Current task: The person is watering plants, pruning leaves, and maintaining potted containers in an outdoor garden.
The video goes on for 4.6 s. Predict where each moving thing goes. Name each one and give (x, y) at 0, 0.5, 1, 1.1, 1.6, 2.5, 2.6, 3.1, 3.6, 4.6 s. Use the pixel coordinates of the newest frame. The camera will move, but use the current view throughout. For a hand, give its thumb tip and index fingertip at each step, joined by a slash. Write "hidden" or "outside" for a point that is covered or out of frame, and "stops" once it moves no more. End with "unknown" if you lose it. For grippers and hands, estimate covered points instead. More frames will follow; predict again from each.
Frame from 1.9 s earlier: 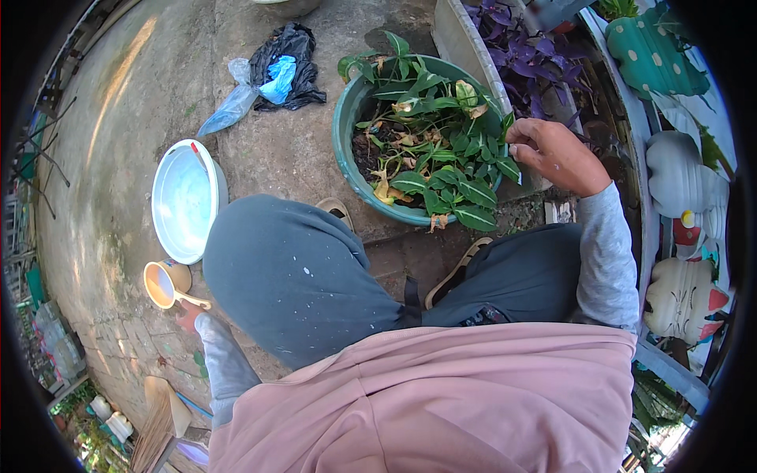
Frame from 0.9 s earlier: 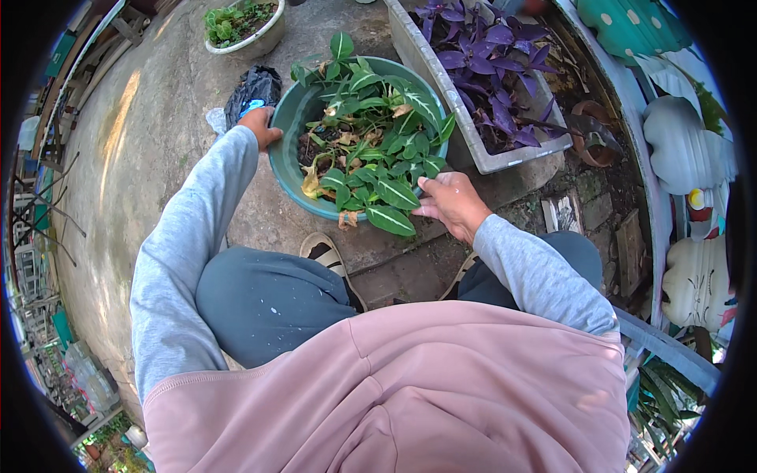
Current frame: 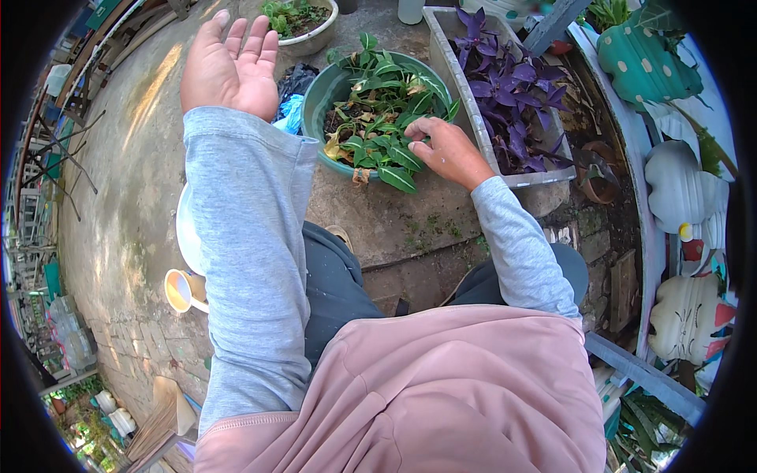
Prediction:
crumpled brown dead leaf: (361, 176) (361, 176) (361, 176) (361, 176) (361, 176) (361, 176) (361, 176) (361, 176) (356, 175) (430, 241)
left hand: (233, 11)/(233, 17) (187, 62)/(195, 60) (183, 66)/(195, 60) (188, 63)/(199, 57) (199, 56)/(212, 49) (203, 53)/(219, 43) (202, 53)/(219, 44) (201, 54)/(217, 44) stops
right hand: (415, 144)/(413, 135) (347, 116)/(349, 116) (407, 89)/(410, 84) (422, 83)/(426, 83) (434, 49)/(433, 44) (402, 101)/(400, 92) (399, 105)/(390, 97) (448, 130)/(448, 121) (371, 177)/(362, 168) (355, 148)/(350, 143)

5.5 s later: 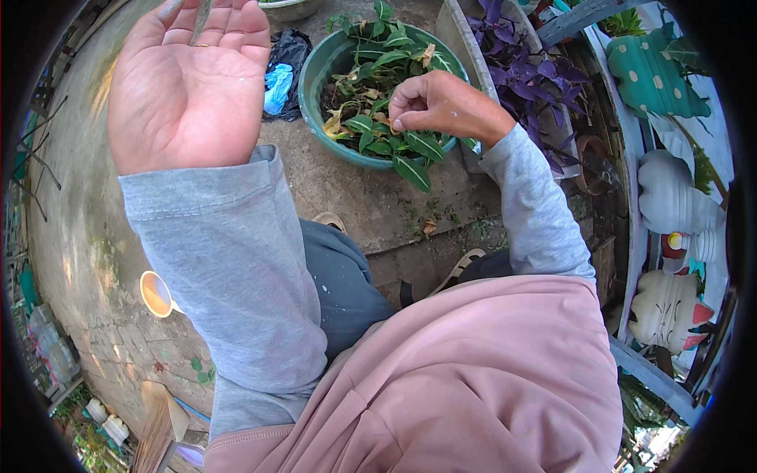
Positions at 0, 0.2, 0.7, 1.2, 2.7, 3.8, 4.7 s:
small tan dead leaf: (384, 121) (446, 203) hidden hidden hidden hidden hidden
left hand: (172, 12)/outside outside (402, 152)/(396, 136) (350, 161)/(348, 129) (377, 154)/(372, 146) (372, 102)/(376, 81) (351, 86)/(349, 57)
right hand: (403, 123)/(404, 118) (466, 184)/(457, 177) (466, 139)/(461, 130) (471, 115)/(461, 110) (395, 121)/(401, 117) (414, 64)/(402, 63) (415, 46)/(419, 43)

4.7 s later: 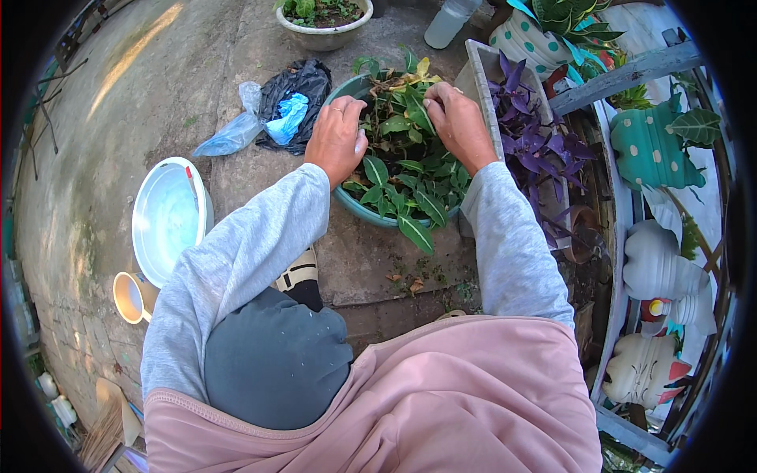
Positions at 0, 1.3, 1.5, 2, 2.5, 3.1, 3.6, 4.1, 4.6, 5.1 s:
leafy green plant cutting: hidden hidden hidden (364, 111) (357, 92) (351, 81) (376, 105) (384, 65) (156, 279) hidden
left hand: (358, 133)/(362, 103) (351, 133)/(358, 118) (381, 144)/(395, 127) (365, 123)/(373, 105) (369, 105)/(364, 85) (354, 91)/(362, 85) (381, 122)/(387, 90) (395, 86)/(390, 49) (160, 304)/(150, 261) (213, 429)/(203, 417)
right hand: (431, 103)/(434, 99) (448, 116)/(438, 106) (461, 147)/(453, 137) (480, 227)/(475, 214) (478, 228)/(473, 217) (475, 225)/(470, 211) (488, 225)/(482, 209) (492, 229)/(489, 213) (494, 233)/(487, 218) (482, 235)/(480, 224)

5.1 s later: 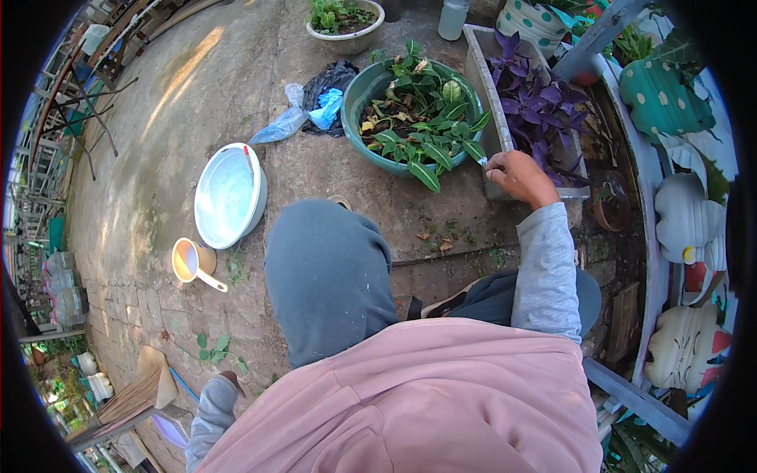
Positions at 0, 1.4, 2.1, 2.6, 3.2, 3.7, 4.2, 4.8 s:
wilted stem with yellow leaves: hidden (395, 99) (547, 224) hidden hidden hidden hidden hidden
narrow dried brown leaf: hidden hidden hidden hidden hidden hidden (451, 102) (426, 105)
left hand: (245, 385)/(239, 374) (364, 113)/(347, 94) (362, 114)/(344, 94) (360, 112)/(342, 91) (360, 113)/(349, 89) (369, 119)/(370, 106) stops
right hand: (491, 177)/(491, 170) (401, 103)/(401, 95) (597, 237)/(594, 228) (591, 321)/(591, 313) (579, 316)/(585, 307) (458, 126)/(450, 118) (446, 90)/(443, 86) (423, 97)/(424, 94)

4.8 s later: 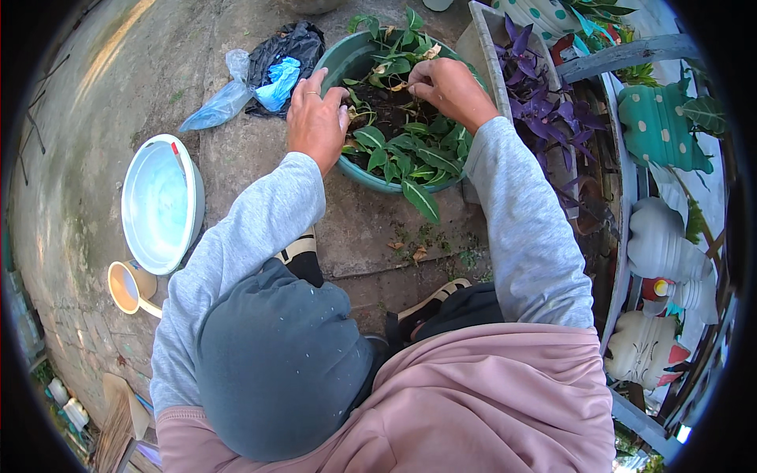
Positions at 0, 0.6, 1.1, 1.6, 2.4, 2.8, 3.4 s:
narrow dried brown leaf: (401, 86) (464, 243) (435, 276) stops
withered orange-brown leaf clump: hidden hidden hidden (413, 142) (413, 142) (413, 142) (438, 138)
left hand: (339, 109)/(342, 94) (340, 109)/(340, 91) (451, 171)/(470, 121) (402, 142)/(410, 97) (399, 152)/(381, 96) (394, 151)/(374, 96) (394, 154)/(375, 100)
right hand: (416, 88)/(417, 83) (499, 244)/(483, 228) (498, 211)/(494, 198) (506, 189)/(503, 176) (450, 108)/(451, 108) (490, 110)/(494, 105) (461, 132)/(458, 126)

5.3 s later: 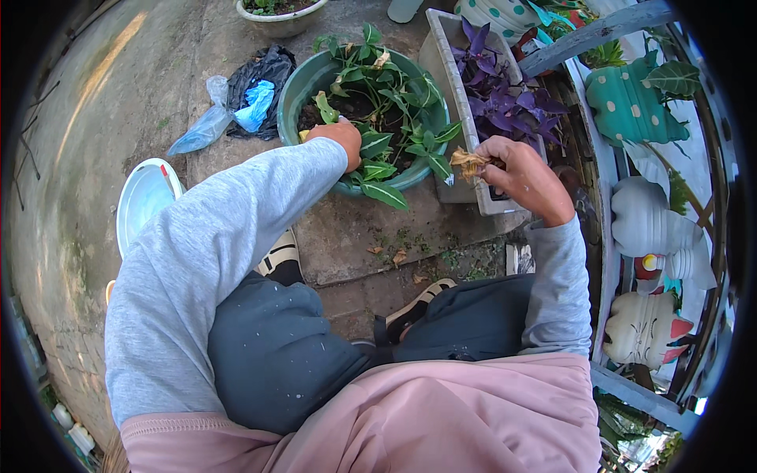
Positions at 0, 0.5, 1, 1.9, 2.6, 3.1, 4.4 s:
withered orange-brown leaf clump: (468, 162) (385, 269) stops
dried tan leaf with long stalk: hidden hidden hidden (432, 85) (459, 199) (435, 226) (435, 226)
left hand: (354, 159)/(340, 118) (352, 161)/(337, 121) (356, 162)/(344, 128) (356, 161)/(345, 126) (375, 170)/(364, 154) (384, 188)/(388, 169) (340, 158)/(341, 138)
right hand: (484, 172)/(481, 164) (407, 183)/(403, 173) (391, 114)/(395, 115) (427, 83)/(430, 84) (488, 212)/(486, 217) (384, 119)/(375, 112) (387, 117)/(378, 111)

